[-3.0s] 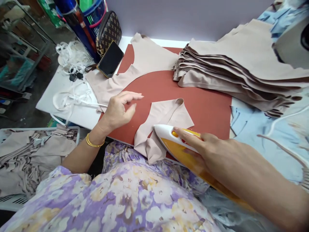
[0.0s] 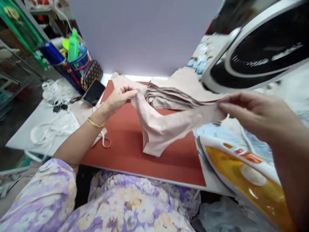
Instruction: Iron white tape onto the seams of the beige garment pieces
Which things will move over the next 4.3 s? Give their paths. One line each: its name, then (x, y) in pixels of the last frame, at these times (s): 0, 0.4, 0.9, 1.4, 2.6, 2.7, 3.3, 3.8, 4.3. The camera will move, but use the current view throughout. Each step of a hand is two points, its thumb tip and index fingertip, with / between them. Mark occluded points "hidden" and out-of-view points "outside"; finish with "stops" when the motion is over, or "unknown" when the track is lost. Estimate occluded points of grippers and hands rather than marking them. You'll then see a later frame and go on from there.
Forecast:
beige garment piece: (167, 128) (195, 63) (183, 88) stops
beige garment piece: (123, 82) (123, 82) (118, 92) (100, 98) (137, 146) (140, 144) (145, 139) (146, 141) (145, 144)
left hand: (138, 93)/(135, 94) (149, 60)/(150, 61) (101, 113)/(102, 111) (89, 113)/(92, 112) (132, 121)/(133, 114) (130, 121)/(130, 114) (126, 113)/(123, 114) (146, 138)/(144, 140) (141, 156)/(143, 148)
right hand: (221, 103)/(219, 105) (268, 63)/(254, 63) unknown

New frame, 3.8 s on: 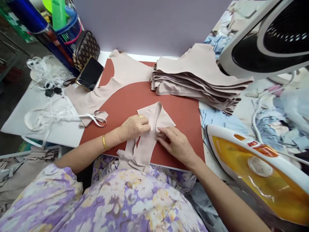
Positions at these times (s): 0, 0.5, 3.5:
beige garment piece: (151, 129) (149, 133) (128, 143)
white tape strip: (60, 117) (60, 117) (130, 125)
left hand: (149, 126)/(147, 128) (144, 144)/(146, 136) (58, 114)/(64, 111)
right hand: (161, 135)/(159, 129) (158, 147)/(153, 142) unknown

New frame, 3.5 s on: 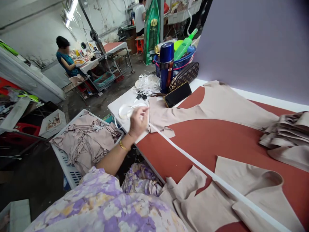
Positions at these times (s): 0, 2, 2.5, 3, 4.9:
white tape strip: (193, 160) (171, 161) (181, 165) (163, 140) (214, 138)
left hand: (147, 113)/(150, 112) (132, 116)/(140, 114) (135, 111)/(137, 111) (145, 98)/(143, 101) (132, 107)/(133, 107)

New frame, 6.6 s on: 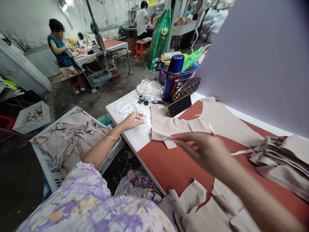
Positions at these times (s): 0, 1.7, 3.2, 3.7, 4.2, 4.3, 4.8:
white tape strip: (167, 137) (181, 116) (224, 118) (240, 145) outside (288, 219) (210, 166)
left hand: (143, 122)/(142, 123) (139, 124)/(139, 124) (140, 125)/(140, 123) (138, 117)/(140, 110) (261, 192)/(243, 193) (205, 140)/(194, 141) (166, 96)/(151, 98)

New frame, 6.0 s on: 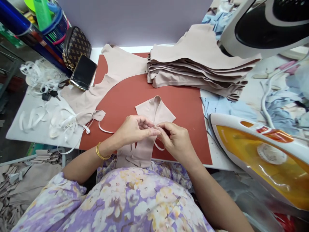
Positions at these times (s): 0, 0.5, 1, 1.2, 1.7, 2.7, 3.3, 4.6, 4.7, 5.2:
yellow and white iron: (266, 153) (266, 153) (266, 153) (266, 153) (266, 153) (266, 153) (266, 153) (229, 181) (222, 180) (217, 179)
white tape strip: (157, 139) (147, 138) (101, 107) (108, 110) (126, 104) (132, 107) (135, 108) (131, 108) (131, 108) (129, 112)
left hand: (159, 132)/(155, 128) (149, 123)/(144, 126) (116, 81)/(115, 82) (146, 112)/(145, 114) (151, 134)/(150, 136) (160, 137)/(154, 138) (169, 133)/(166, 134) (164, 138)/(160, 142) (164, 138)/(160, 142) (155, 136)/(152, 142)
right hand: (156, 128)/(155, 131) (160, 132)/(161, 132) (158, 140)/(156, 136) (157, 146)/(154, 137) (156, 152)/(157, 142) (186, 147)/(182, 141) (176, 146)/(170, 139) (241, 185)/(214, 156) (238, 186)/(209, 155) (232, 183)/(204, 153)

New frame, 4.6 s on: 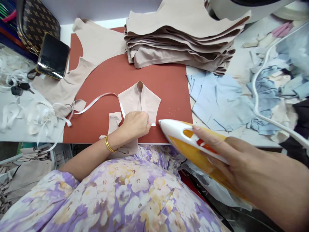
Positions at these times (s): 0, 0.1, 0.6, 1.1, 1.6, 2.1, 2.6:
yellow and white iron: (205, 155) (198, 154) (194, 154) (192, 152) (190, 151) (185, 149) (178, 153)
white tape strip: (111, 94) (111, 94) (109, 98) (109, 101) stops
left hand: (148, 122)/(145, 126) (148, 122)/(145, 126) (139, 121)/(137, 127) (139, 120)/(135, 126) (138, 122)/(135, 126) (136, 125)/(135, 127) (135, 126)/(135, 128)
right hand: (216, 156)/(192, 132) (213, 158)/(188, 132) (209, 155)/(183, 131) (209, 154)/(181, 129) (207, 154)/(181, 128) (207, 148)/(174, 127) (198, 153)/(170, 131)

